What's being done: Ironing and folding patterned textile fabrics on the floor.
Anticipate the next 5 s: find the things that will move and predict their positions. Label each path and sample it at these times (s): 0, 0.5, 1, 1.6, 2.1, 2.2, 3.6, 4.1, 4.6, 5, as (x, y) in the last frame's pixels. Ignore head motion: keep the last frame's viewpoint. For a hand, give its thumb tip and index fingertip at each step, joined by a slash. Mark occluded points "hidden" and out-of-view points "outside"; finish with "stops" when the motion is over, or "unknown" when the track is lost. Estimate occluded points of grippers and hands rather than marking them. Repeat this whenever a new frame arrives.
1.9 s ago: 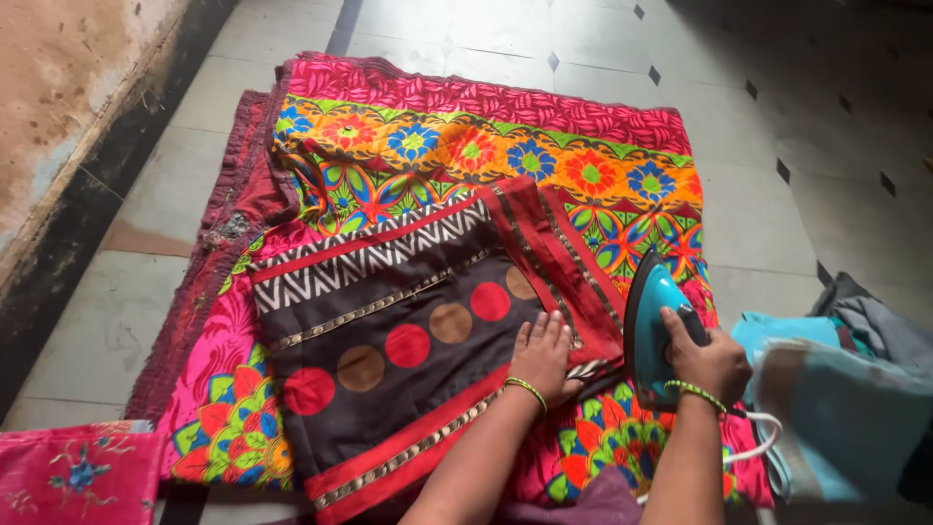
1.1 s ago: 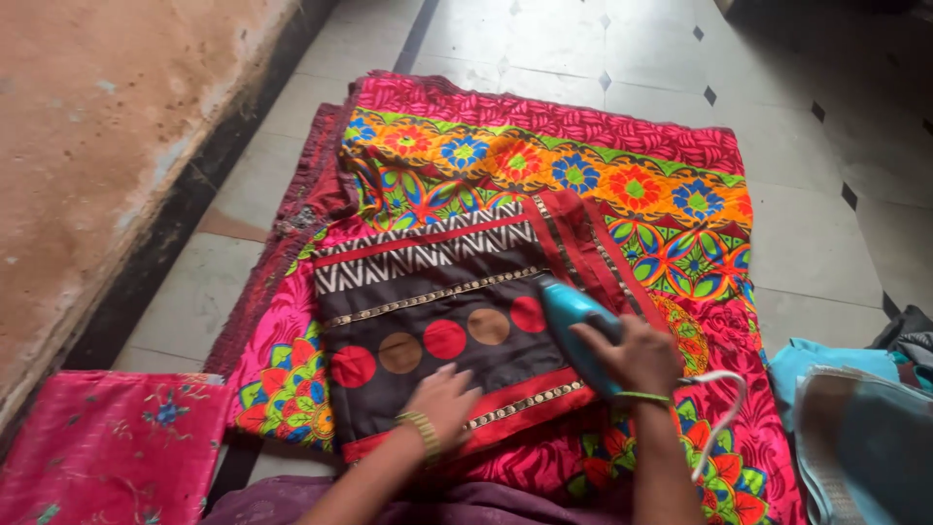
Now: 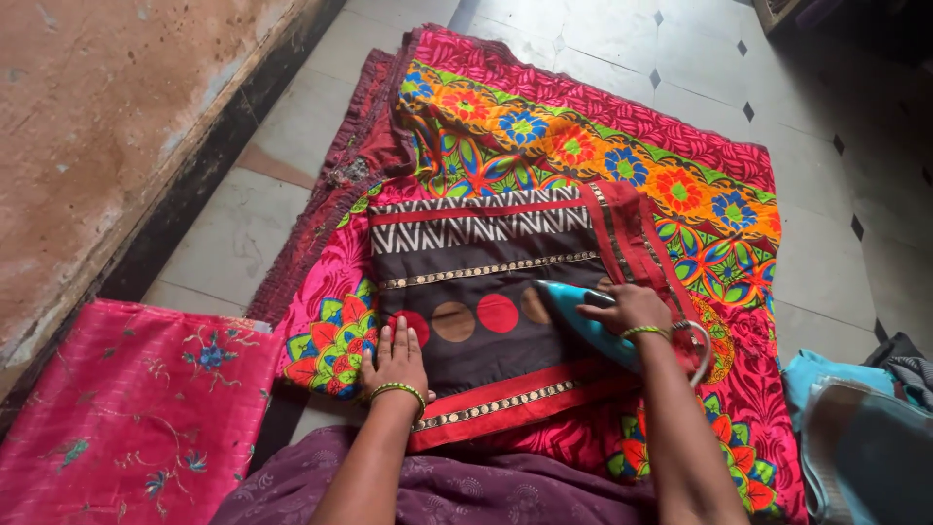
turquoise electric iron: (595, 321) (435, 311) (532, 338) (527, 380) (477, 387) (544, 374) (575, 248) (583, 215) (645, 308) (648, 379)
left hand: (434, 397)/(410, 326) (388, 328)/(357, 273) (417, 354)/(404, 307) (413, 319)/(409, 314) (416, 323)/(411, 302) (440, 361)/(430, 317) (453, 397)/(405, 309) (451, 396)/(402, 307) (455, 388)/(407, 305) (449, 389)/(409, 304)
right hand: (576, 314)/(603, 289) (414, 323)/(444, 298) (512, 344)/(545, 324) (518, 397)/(541, 367) (473, 405)/(500, 382) (529, 379)/(565, 362) (561, 227)/(606, 234) (570, 192)/(621, 197) (638, 284)/(688, 297) (636, 367)/(668, 371)

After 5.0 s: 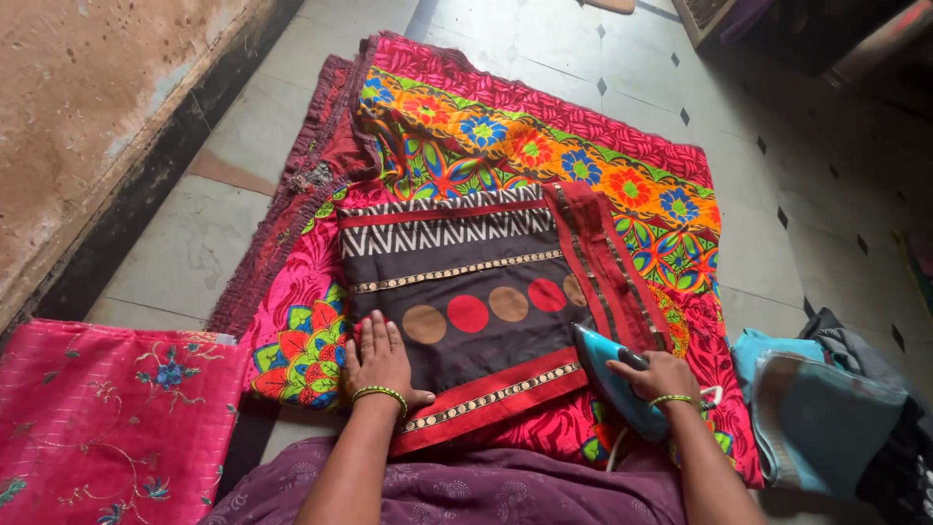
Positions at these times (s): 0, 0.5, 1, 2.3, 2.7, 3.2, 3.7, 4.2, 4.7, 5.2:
turquoise electric iron: (620, 375) (549, 262) (485, 234) (417, 245) (386, 258) (429, 404) (562, 325) (596, 332) (446, 395) (509, 321)
left hand: (432, 400)/(386, 317) (430, 408)/(397, 323) (428, 406)/(396, 321) (387, 340)/(378, 315) (359, 314)/(341, 278) (372, 317)/(368, 287) (432, 350)/(396, 309) (432, 338)/(401, 303) (398, 285)/(379, 267) (428, 327)/(399, 300)
right hand: (608, 364)/(636, 365) (536, 244)/(576, 253) (470, 222)/(505, 217) (399, 230)/(440, 227) (366, 256)/(388, 238) (417, 424)/(442, 394) (542, 319)/(581, 320) (585, 319)/(625, 321) (433, 418)/(464, 397) (492, 316)/(523, 303)

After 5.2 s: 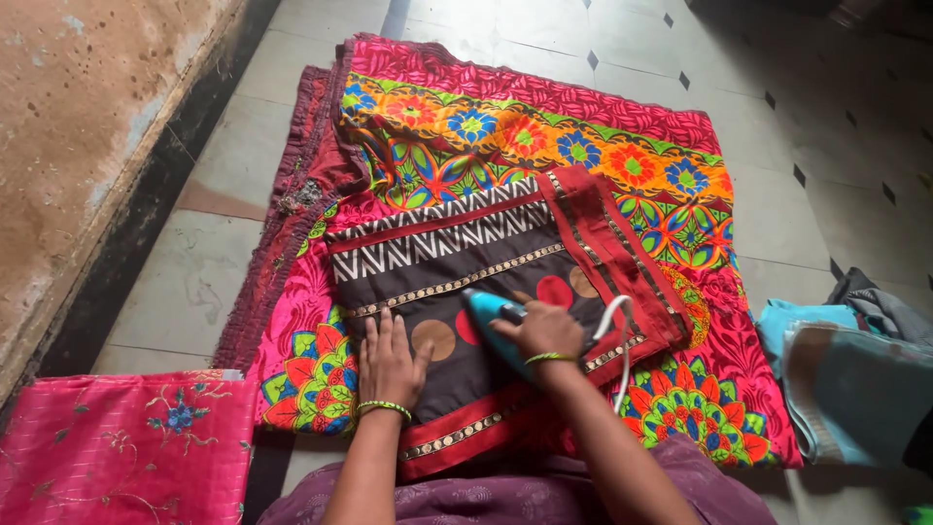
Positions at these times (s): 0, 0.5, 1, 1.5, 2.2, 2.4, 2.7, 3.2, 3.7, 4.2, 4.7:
turquoise electric iron: (510, 328) (619, 310) (625, 310) (571, 207) (614, 274) (640, 324) (631, 353) (528, 236) (523, 256) (550, 391) (455, 262)
left hand: (427, 342)/(395, 316) (434, 362)/(397, 323) (433, 363)/(395, 324) (433, 358)/(396, 317) (430, 358)/(394, 317) (430, 358)/(393, 318) (426, 358)/(393, 317) (418, 360)/(388, 317) (418, 362)/(388, 317) (424, 361)/(391, 311) (434, 359)/(394, 315)
right hand: (492, 326)/(523, 308) (604, 291)/(649, 301) (609, 294)/(653, 301) (558, 192)/(605, 191) (599, 261)/(638, 265) (624, 313)/(661, 312) (618, 340)/(649, 341) (514, 222)/(556, 222) (513, 253)/(547, 239) (538, 384)/(573, 373) (444, 246)/(489, 245)

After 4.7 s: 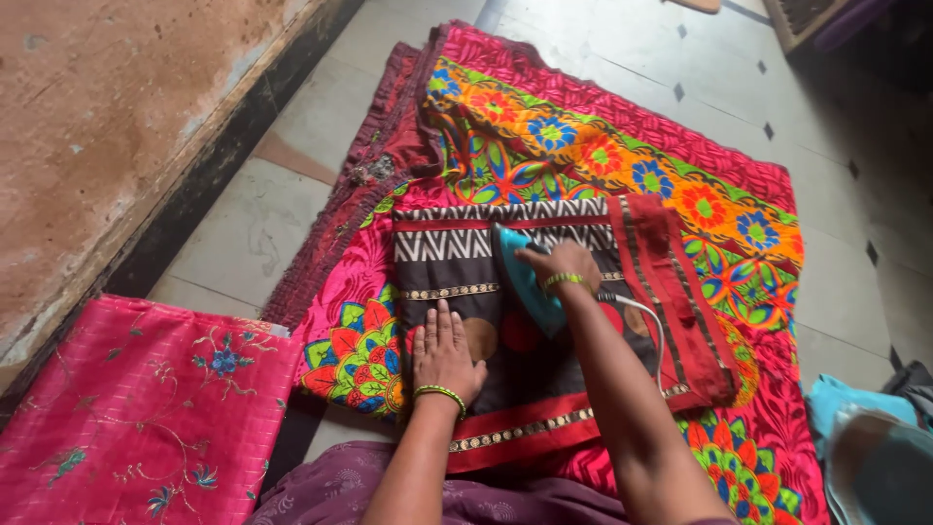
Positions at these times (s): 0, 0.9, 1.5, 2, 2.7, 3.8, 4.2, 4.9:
turquoise electric iron: (531, 273) (534, 404) (538, 317) outside (811, 455) stops
black and red fabric with circles and zigzags: (551, 327) (551, 327) (557, 332) (543, 325) (534, 325) (532, 325) (544, 321) (551, 332)
left hand: (482, 363)/(451, 311) (451, 330)/(441, 290) (429, 325)/(408, 307) (430, 318)/(439, 282) (414, 320)/(412, 284) (456, 326)/(436, 295) (491, 352)/(464, 313) (477, 343)/(458, 306)
right hand: (515, 254)/(556, 261) (520, 405)/(555, 389) (527, 322)/(563, 311) (903, 442)/outside (766, 462)/(767, 463) (663, 384)/(664, 360) (676, 390)/(678, 359) (681, 378)/(680, 368)

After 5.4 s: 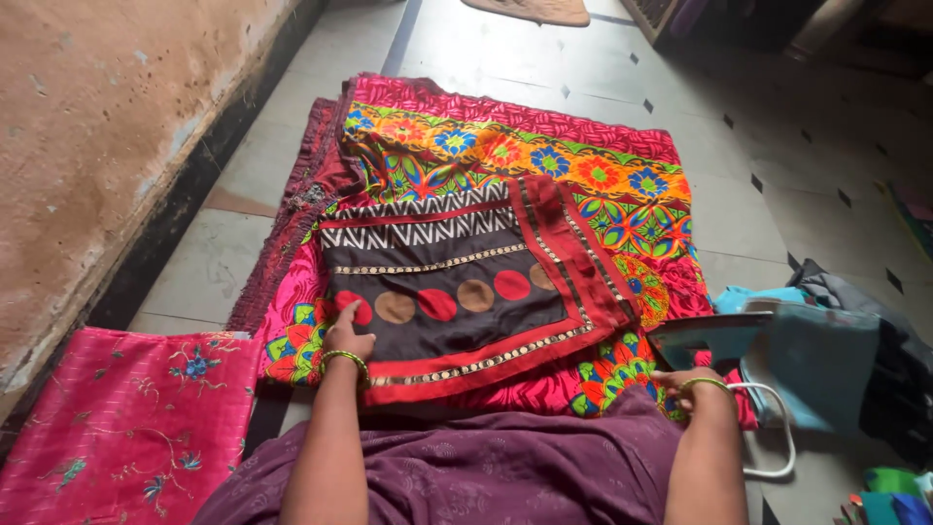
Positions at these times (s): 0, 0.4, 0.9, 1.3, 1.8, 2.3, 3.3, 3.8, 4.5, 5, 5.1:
turquoise electric iron: (707, 341) (728, 353) (730, 319) (724, 317) (703, 302) (615, 298) (450, 349) (378, 369) (459, 284) (461, 245) (474, 258)
black and red fabric with circles and zigzags: (466, 289) (488, 285) (422, 323) (455, 296) (463, 298) (462, 294) (439, 286) stops
left hand: (369, 337)/(352, 302) (386, 312)/(367, 266) (335, 300)/(316, 244) (537, 289)/(526, 238) (578, 292)/(543, 257) (435, 417)/(429, 380) (372, 372)/(373, 359) (331, 321)/(329, 317) (402, 374)/(385, 319) (383, 342)/(377, 309) (385, 347)/(378, 310)
right hand: (649, 374)/(668, 391) (708, 353)/(753, 378) (709, 322)/(726, 335) (704, 315)/(721, 328) (684, 308)/(711, 317) (604, 301)/(635, 292) (451, 363)/(468, 328) (358, 377)/(382, 352) (448, 288)/(479, 264) (453, 248)/(487, 232) (469, 261)/(500, 247)

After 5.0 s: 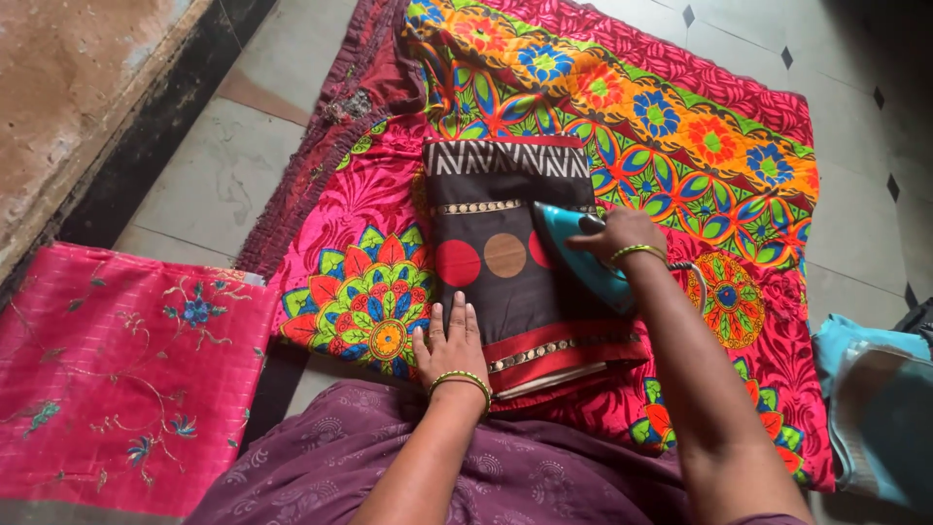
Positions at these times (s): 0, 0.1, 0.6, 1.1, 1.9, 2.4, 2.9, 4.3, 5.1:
turquoise electric iron: (588, 251) (597, 268) (689, 365) (752, 359) (765, 386) (765, 386) (765, 386) (742, 357) (639, 341)
black and red fabric with circles and zigzags: (522, 267) (522, 267) (522, 267) (522, 267) (536, 276) (526, 343) (638, 190) (560, 298) (544, 292)
left hand: (470, 343)/(465, 300) (470, 349)/(467, 302) (489, 398)/(473, 310) (517, 428)/(519, 359) (518, 342)/(491, 332) (441, 301)/(415, 309) (521, 250)/(517, 205) (433, 338)/(398, 332) (422, 325)/(426, 295)
right hand: (567, 245)/(607, 230) (579, 263)/(615, 250) (663, 353)/(700, 345) (753, 331)/(809, 336) (523, 405)/(545, 352) (660, 507)/(609, 470) outside/(897, 292) (748, 334)/(783, 356) (623, 321)/(666, 326)

